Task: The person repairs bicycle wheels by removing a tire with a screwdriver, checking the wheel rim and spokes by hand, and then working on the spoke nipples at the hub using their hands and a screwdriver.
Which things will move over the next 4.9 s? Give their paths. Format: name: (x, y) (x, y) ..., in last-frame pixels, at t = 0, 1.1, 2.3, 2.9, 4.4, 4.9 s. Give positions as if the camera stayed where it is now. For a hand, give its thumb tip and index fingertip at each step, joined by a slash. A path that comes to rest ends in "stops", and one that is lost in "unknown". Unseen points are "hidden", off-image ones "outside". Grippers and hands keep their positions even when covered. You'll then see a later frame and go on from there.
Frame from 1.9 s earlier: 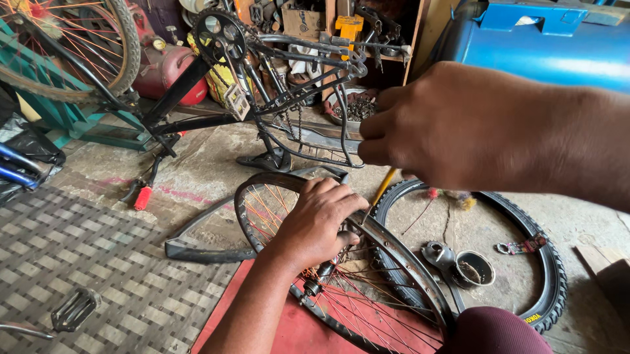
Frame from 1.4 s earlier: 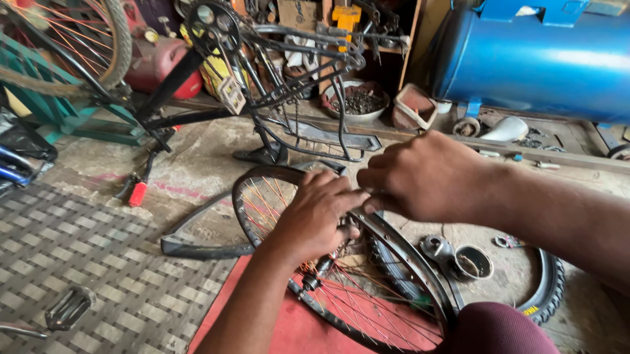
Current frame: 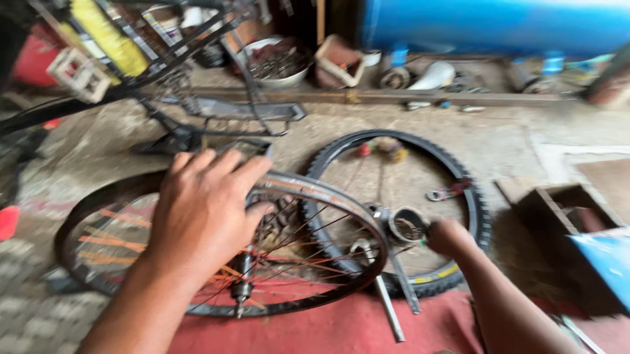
bicycle wheel rim with orange spokes: (228, 246) (272, 258) (279, 261) (279, 262) (270, 293) (276, 286)
green-handled screwdriver: (425, 236) (349, 97) (308, 120) (274, 129) (222, 156) (227, 150)
left hand: (270, 210)/(265, 165) (304, 216)/(289, 174) (302, 216)/(290, 190) (302, 221)/(294, 186) (276, 226)/(294, 211) (279, 219)/(293, 213)
right hand: (424, 239)/(429, 231) (365, 76)/outside (324, 90)/(310, 9) (291, 113)/(227, 6) (239, 193)/(197, 133) (262, 153)/(198, 143)

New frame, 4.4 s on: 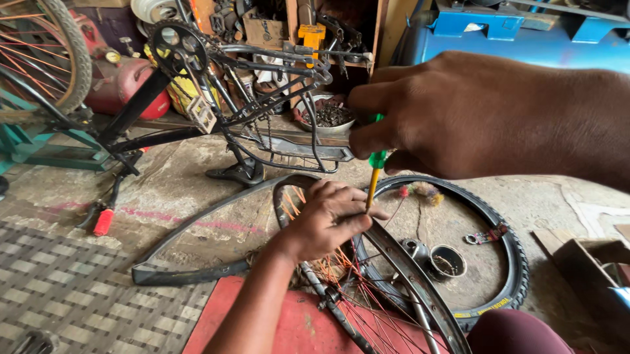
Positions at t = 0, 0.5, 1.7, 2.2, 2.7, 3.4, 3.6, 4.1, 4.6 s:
bicycle wheel rim with orange spokes: (362, 280) (367, 276) (372, 275) (374, 269) (369, 260) (374, 273) (376, 273) (374, 273) (368, 274)
green-handled screwdriver: (377, 163) (385, 159) (396, 174) (398, 188) (397, 184) (400, 166) (402, 168) (401, 177) (393, 190)
left hand: (373, 227)/(381, 220) (372, 224)/(381, 220) (378, 226)/(384, 223) (375, 226)/(381, 223) (372, 230)/(377, 224) (381, 221)/(386, 221) (381, 221)/(389, 220) (387, 226)/(393, 227) (385, 229)/(389, 230)
right hand: (388, 185)/(360, 149) (407, 161)/(367, 154) (422, 172)/(436, 153) (390, 181)/(404, 166) (387, 168)/(404, 160) (418, 171)/(400, 155) (422, 173)/(402, 158) (410, 161)/(406, 155) (420, 179)/(409, 166)

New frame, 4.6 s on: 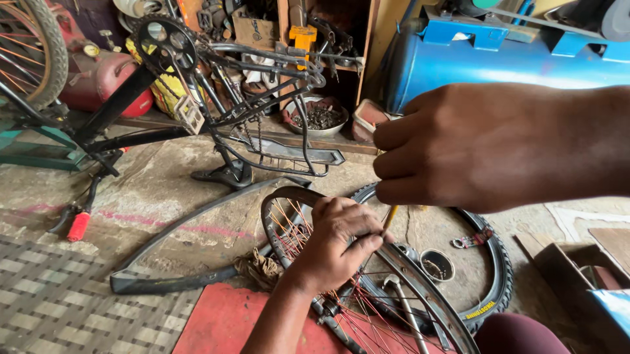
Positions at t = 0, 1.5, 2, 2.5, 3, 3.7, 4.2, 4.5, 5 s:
bicycle wheel rim with orange spokes: (367, 287) (365, 281) (366, 285) (373, 293) (352, 283) (317, 252) (307, 251) (308, 222) (308, 162)
green-handled screwdriver: (397, 202) (422, 193) (406, 193) (416, 204) (431, 164) (420, 272) (367, 267) (377, 267) (377, 267)
left hand: (384, 240)/(387, 241) (372, 235)/(371, 231) (373, 234)/(370, 231) (378, 262)/(376, 237) (341, 224)/(334, 199) (281, 209)/(274, 181) (282, 206)/(275, 175) (253, 197)/(240, 158) (130, 185)/(105, 146)
right hand: (426, 191)/(414, 178) (442, 202)/(463, 175) (442, 188)/(417, 177) (454, 225)/(439, 186) (433, 176)/(433, 163) (419, 277)/(423, 270) (371, 271)/(374, 261) (335, 277)/(333, 245) (364, 215)/(380, 189)

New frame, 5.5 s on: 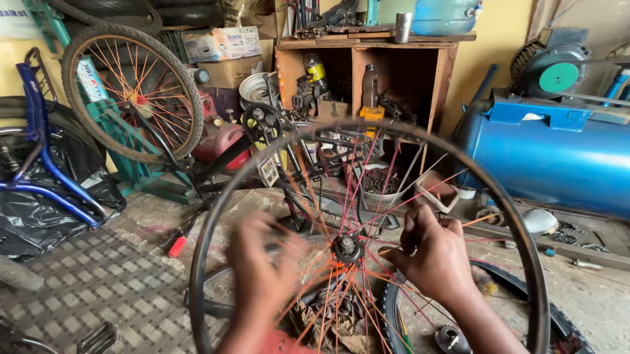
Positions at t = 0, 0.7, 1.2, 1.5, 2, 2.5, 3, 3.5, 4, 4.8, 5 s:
bicycle wheel rim with orange spokes: (366, 254) (327, 235) (332, 228) (352, 251) (355, 309) (352, 313) (350, 302) (345, 293) (352, 311) (370, 344) (370, 339)
green-handled screwdriver: (405, 336) (405, 336) (405, 336) (405, 336) (405, 336) (405, 336) (405, 336) (414, 338) (429, 221) (400, 232) (401, 227)
left hand: (300, 241)/(271, 222) (332, 260)/(297, 217) (319, 265)/(290, 224) (308, 292)/(303, 238) (373, 270)/(353, 241) (344, 256)/(331, 225) (341, 245)/(317, 220) (344, 243)/(318, 219) (386, 292)/(351, 260) (396, 299)/(373, 277) (398, 300)/(372, 275)
right hand: (390, 254)/(410, 233) (402, 242)/(410, 225) (483, 209)/(477, 205) (447, 218)/(460, 187) (369, 287)/(385, 265) (452, 321)/(457, 321) outside outside (434, 221)/(444, 215) (411, 197)/(428, 180) (410, 197)/(431, 179)

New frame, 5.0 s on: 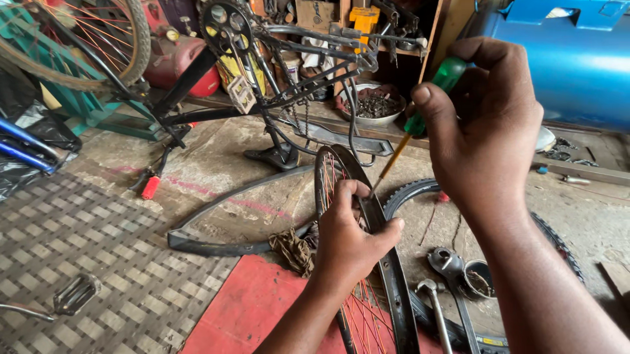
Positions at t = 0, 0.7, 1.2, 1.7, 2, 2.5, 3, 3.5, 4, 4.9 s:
bicycle wheel rim with orange spokes: (366, 264) (368, 261) (367, 260) (372, 252) (366, 251) (361, 249) (362, 249) (364, 243) (359, 247) (359, 248)
green-handled screwdriver: (411, 133) (412, 128) (405, 127) (420, 105) (406, 129) (408, 130) (405, 131) (389, 126) (397, 128) (398, 127)
left hand: (398, 221)/(367, 196) (402, 222)/(372, 198) (400, 223)/(372, 198) (410, 231)/(391, 195) (397, 232)/(381, 203) (388, 233)/(375, 205) (391, 234)/(377, 202) (390, 232)/(378, 202) (383, 229)/(373, 199) (382, 226)/(372, 197)
right hand: (425, 89)/(458, 57) (423, 79)/(459, 52) (413, 80)/(446, 50) (427, 56)/(436, 54) (451, 53)/(426, 54) (443, 59)/(435, 62) (438, 56)/(426, 65) (419, 44)/(401, 48) (438, 44)/(412, 58) (449, 42)/(414, 62)

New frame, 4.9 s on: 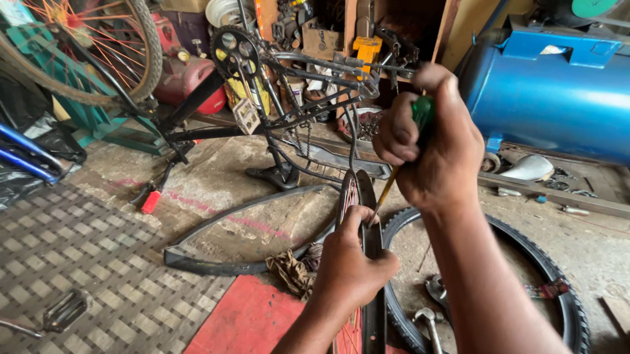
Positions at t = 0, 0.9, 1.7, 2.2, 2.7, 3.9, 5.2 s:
bicycle wheel rim with orange spokes: (361, 273) (371, 271) (374, 269) (378, 269) (376, 269) (374, 271) (377, 276)
green-handled screwdriver: (404, 155) (417, 154) (431, 157) (453, 157) (446, 159) (432, 159) (377, 179)
left hand: (386, 252)/(376, 222) (404, 258)/(391, 228) (408, 268)/(374, 216) (411, 274)/(395, 222) (407, 262)/(394, 230) (409, 259)/(393, 226) (395, 226)/(395, 222)
right hand: (454, 78)/(420, 95) (479, 59)/(430, 77) (490, 77)/(458, 86) (532, 72)/(496, 82) (513, 81)/(485, 92) (490, 77)/(469, 86) (400, 132)/(399, 127)

